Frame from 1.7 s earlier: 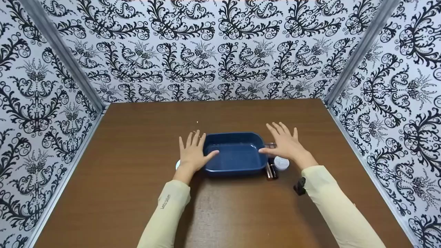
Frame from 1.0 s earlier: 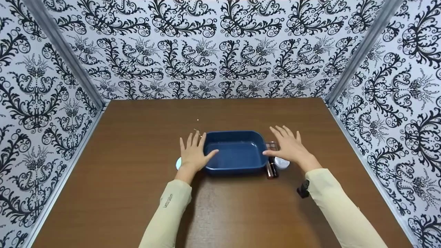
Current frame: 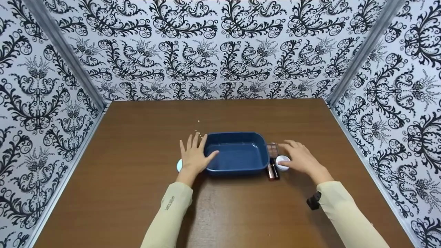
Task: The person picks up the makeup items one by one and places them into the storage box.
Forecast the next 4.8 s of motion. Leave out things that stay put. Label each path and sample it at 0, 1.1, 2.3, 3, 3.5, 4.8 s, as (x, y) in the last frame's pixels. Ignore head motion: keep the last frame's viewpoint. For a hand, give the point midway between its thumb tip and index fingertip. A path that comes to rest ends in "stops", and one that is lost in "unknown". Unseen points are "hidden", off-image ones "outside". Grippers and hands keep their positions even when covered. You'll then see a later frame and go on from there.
small round white jar: (283, 163) (283, 162) (283, 162) (283, 163) (283, 162) (283, 146)
right hand: (280, 155) (282, 167) (283, 164) (283, 165) (283, 164) (284, 147)

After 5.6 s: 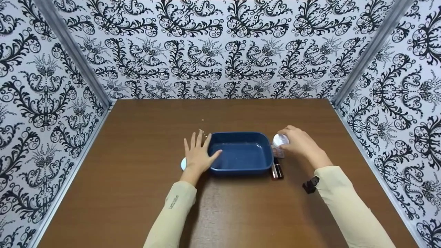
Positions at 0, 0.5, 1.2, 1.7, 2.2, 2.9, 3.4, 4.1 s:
small round white jar: (280, 141) (277, 141) (270, 142) (265, 142) (261, 142) (255, 144) (249, 145) (242, 145)
right hand: (281, 142) (276, 142) (270, 142) (265, 143) (261, 143) (255, 146) (249, 146) (242, 147)

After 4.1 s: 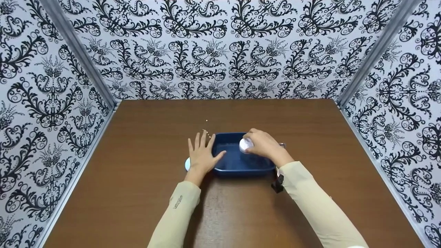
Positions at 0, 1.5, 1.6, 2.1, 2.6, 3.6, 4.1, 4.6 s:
small round white jar: (246, 145) (235, 147) (234, 147) (230, 149) (227, 150) (224, 153) (222, 150) (220, 148)
right hand: (245, 147) (233, 149) (233, 149) (229, 151) (227, 151) (226, 155) (223, 154) (222, 152)

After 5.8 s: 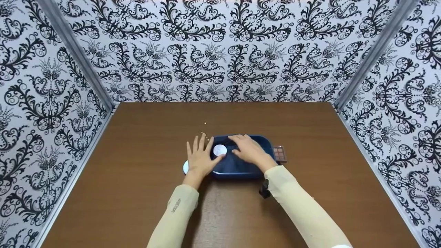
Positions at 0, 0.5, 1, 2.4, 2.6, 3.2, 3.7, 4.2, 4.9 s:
right hand: (231, 146) (245, 139) (265, 136) (280, 150) (280, 151) (279, 155) (280, 156) stops

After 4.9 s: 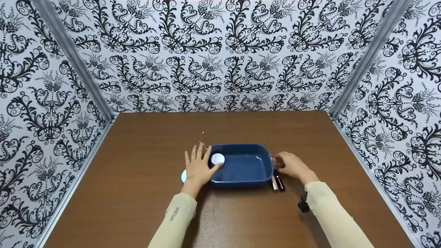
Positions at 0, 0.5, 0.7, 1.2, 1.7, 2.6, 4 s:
eyeshadow palette: (278, 162) (278, 162) (279, 162) (280, 158) (281, 154) (279, 148) (261, 145)
right hand: (279, 165) (280, 166) (281, 165) (284, 162) (285, 158) (283, 152) (265, 149)

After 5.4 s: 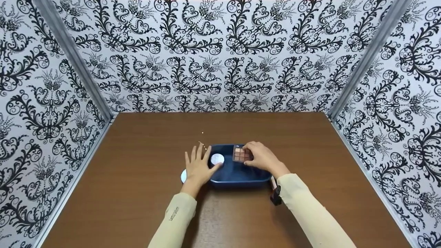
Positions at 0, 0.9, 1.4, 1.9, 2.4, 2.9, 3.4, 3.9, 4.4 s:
eyeshadow palette: (242, 154) (236, 160) (235, 163) stops
right hand: (245, 158) (239, 162) (238, 166) (238, 169) (235, 167) (234, 166) (235, 167) (235, 166) (238, 163)

